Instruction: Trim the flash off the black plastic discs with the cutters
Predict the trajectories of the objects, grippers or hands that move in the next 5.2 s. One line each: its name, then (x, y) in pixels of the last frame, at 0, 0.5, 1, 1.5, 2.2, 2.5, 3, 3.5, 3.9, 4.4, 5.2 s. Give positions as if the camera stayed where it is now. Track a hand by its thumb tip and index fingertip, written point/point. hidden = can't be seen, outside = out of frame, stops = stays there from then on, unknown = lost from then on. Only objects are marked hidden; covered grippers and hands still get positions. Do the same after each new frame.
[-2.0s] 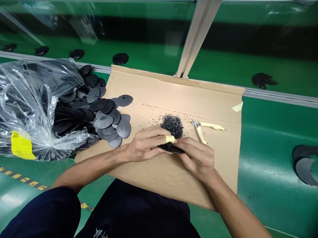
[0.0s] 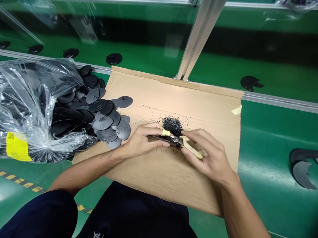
yellow-handled cutters: (186, 145) (184, 145) (184, 142) (184, 152) (189, 143) (186, 146) (186, 150) (187, 144) (190, 137) (203, 126) (210, 128)
black disc with curved piece attached: (163, 139) (164, 142) (165, 144) (164, 144) (167, 145) (169, 148) (169, 151) (169, 148) (169, 139) (147, 89) (142, 63)
left hand: (171, 144)/(172, 137) (172, 148)/(173, 142) (169, 143)/(171, 139) (172, 149)/(167, 144) (164, 141)/(170, 138) (167, 145)/(171, 141) (171, 150)/(172, 144) (167, 143)/(170, 141) (169, 142)/(169, 137) (131, 68)/(147, 74) (149, 61)/(146, 57)
right hand: (183, 147)/(181, 133) (181, 148)/(180, 137) (181, 144)/(181, 134) (177, 149)/(177, 142) (186, 142)/(181, 133) (184, 144)/(178, 135) (186, 143)/(181, 140) (186, 138)/(183, 134) (188, 137)/(187, 128) (199, 127)/(201, 118) (203, 126)/(203, 123)

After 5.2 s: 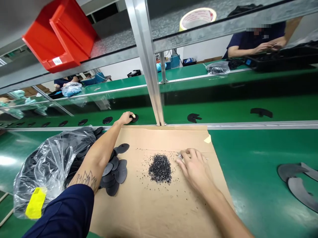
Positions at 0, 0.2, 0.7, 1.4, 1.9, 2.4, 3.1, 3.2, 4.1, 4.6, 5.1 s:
yellow-handled cutters: (182, 157) (181, 156) (183, 160) (181, 158) (172, 153) stops
black disc with curved piece attached: (133, 118) (131, 118) (121, 119) stops
curved black plastic piece: (194, 118) (194, 118) (194, 118) (181, 131) (162, 177) (144, 154) (159, 164) (158, 164) (153, 165) (154, 162) (151, 165)
black plastic disc: (123, 148) (123, 148) (123, 148) (123, 148) (123, 148) (125, 146) (142, 154) (141, 153) (147, 161) (147, 160) (145, 163)
left hand: (136, 117)/(135, 115) (134, 118)/(132, 116) (152, 128)/(151, 131) (185, 128)/(185, 128) (143, 167)/(146, 168) (118, 144)/(125, 142) (132, 148)/(135, 153) (134, 148)/(135, 151) (146, 156)/(149, 147) (144, 157)/(149, 151) (144, 162)/(150, 155)
right hand: (178, 156)/(180, 153) (177, 156)/(179, 154) (177, 161)/(179, 156) (176, 158)/(177, 156) (152, 173)/(157, 172) (130, 156)/(140, 158) (157, 147)/(159, 157) (156, 147)/(158, 157) (146, 156)/(150, 159) (149, 157)/(151, 160) (146, 164)/(145, 164)

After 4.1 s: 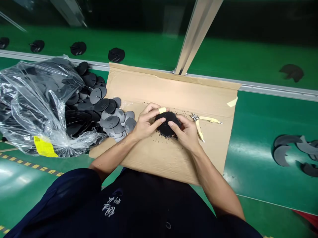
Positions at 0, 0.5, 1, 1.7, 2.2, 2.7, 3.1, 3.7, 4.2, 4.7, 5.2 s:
yellow-handled cutters: (200, 122) (200, 122) (200, 122) (200, 122) (200, 122) (200, 122) (203, 117) (218, 112) (208, 113) (213, 113) (217, 113)
curved black plastic piece: (171, 127) (173, 125) (170, 128) (169, 127) (169, 128) (165, 122) (170, 121) (172, 111) (175, 114) (177, 114) (171, 111)
black plastic disc: (164, 122) (164, 122) (162, 125) (162, 126) (162, 127) (156, 121) (162, 118) (162, 110) (163, 112) (164, 112) (160, 110)
left hand: (166, 119)/(170, 108) (166, 121)/(169, 113) (166, 128)/(173, 119) (166, 131)/(172, 121) (167, 131)/(171, 122) (165, 123)/(166, 114) (179, 126)/(182, 119) (182, 120)/(182, 110) (181, 120)/(184, 108) (186, 122)/(187, 107) (181, 119)/(185, 105)
right hand: (168, 120)/(168, 121) (171, 121)/(170, 123) (165, 127)/(164, 126) (167, 128)/(162, 126) (167, 128)/(163, 125) (178, 128)/(181, 116) (203, 122)/(203, 110) (203, 119)/(206, 101) (200, 115)/(199, 101) (205, 115)/(201, 100) (210, 116)/(206, 102)

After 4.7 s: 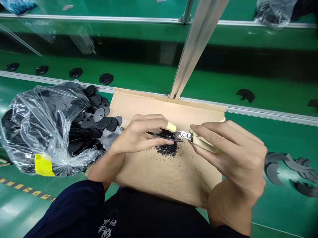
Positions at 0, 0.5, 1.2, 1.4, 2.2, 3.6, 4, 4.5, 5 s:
yellow-handled cutters: (196, 139) (200, 139) (197, 142) (198, 142) (197, 141) (197, 141) (197, 141) (197, 141) (206, 143)
curved black plastic piece: (169, 138) (164, 134) (167, 138) (166, 137) (169, 139) (168, 140) (168, 140) (168, 140) (177, 135)
black plastic disc: (158, 134) (155, 133) (159, 137) (159, 136) (160, 138) (161, 138) (161, 138) (161, 139) (165, 132)
left hand: (176, 145)/(176, 132) (172, 142)/(175, 130) (174, 145)/(175, 138) (174, 144)/(174, 136) (176, 146)/(175, 139) (177, 146)/(178, 140) (177, 146)/(178, 140) (177, 147)/(179, 138) (177, 138)/(176, 127)
right hand: (192, 138)/(187, 127) (196, 139)/(191, 128) (194, 142)/(193, 133) (196, 142)/(194, 133) (194, 140)/(193, 132) (193, 140)/(193, 133) (195, 140)/(191, 132) (195, 140)/(191, 132) (194, 141)/(200, 133)

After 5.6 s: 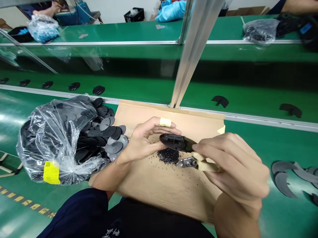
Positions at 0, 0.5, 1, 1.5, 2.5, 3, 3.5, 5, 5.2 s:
yellow-handled cutters: (198, 163) (192, 171) (210, 146) (205, 148) (204, 148) (205, 147) (213, 136) (202, 147) (202, 147)
curved black plastic piece: (184, 144) (186, 145) (187, 150) (189, 152) (189, 152) (189, 152) (184, 142) (186, 153) (185, 152)
left hand: (174, 145)/(174, 126) (174, 139)/(180, 135) (169, 137)/(181, 136) (173, 143)/(182, 140) (176, 147)/(181, 140) (174, 146)/(181, 141) (169, 137)/(175, 133) (174, 146)/(182, 137) (173, 145)/(183, 136)
right hand: (198, 147)/(192, 148) (193, 153)/(185, 153) (207, 139)/(204, 136) (199, 141)/(196, 136) (204, 136)/(199, 137) (202, 139)/(198, 137) (196, 135)/(199, 132) (197, 137)/(195, 133) (197, 137)/(194, 134)

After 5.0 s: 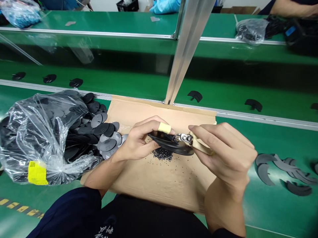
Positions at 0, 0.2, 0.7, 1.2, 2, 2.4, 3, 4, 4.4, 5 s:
yellow-handled cutters: (195, 141) (195, 142) (194, 141) (199, 131) (186, 161) stops
curved black plastic piece: (179, 147) (179, 147) (179, 145) (179, 143) (173, 144) (175, 150) (178, 152) (193, 140) (196, 142) (182, 138)
black plastic disc: (162, 139) (162, 139) (162, 139) (162, 136) (155, 137) (154, 147) (156, 147) (163, 150) (166, 154) (152, 130)
left hand: (168, 140)/(176, 131) (167, 140)/(176, 131) (169, 142)/(174, 132) (163, 133)/(175, 130) (161, 136)/(168, 133) (164, 143)/(171, 141) (163, 141)/(172, 140) (164, 146)/(168, 131) (166, 151)/(168, 145) (153, 122)/(160, 120)
right hand: (191, 131)/(188, 128) (190, 132)/(188, 129) (192, 130)/(187, 129) (190, 133)/(192, 126) (185, 143)/(179, 139) (188, 140)/(178, 138) (188, 141)/(184, 146) (205, 129)/(190, 127) (210, 129)/(193, 123) (192, 131)/(184, 136)

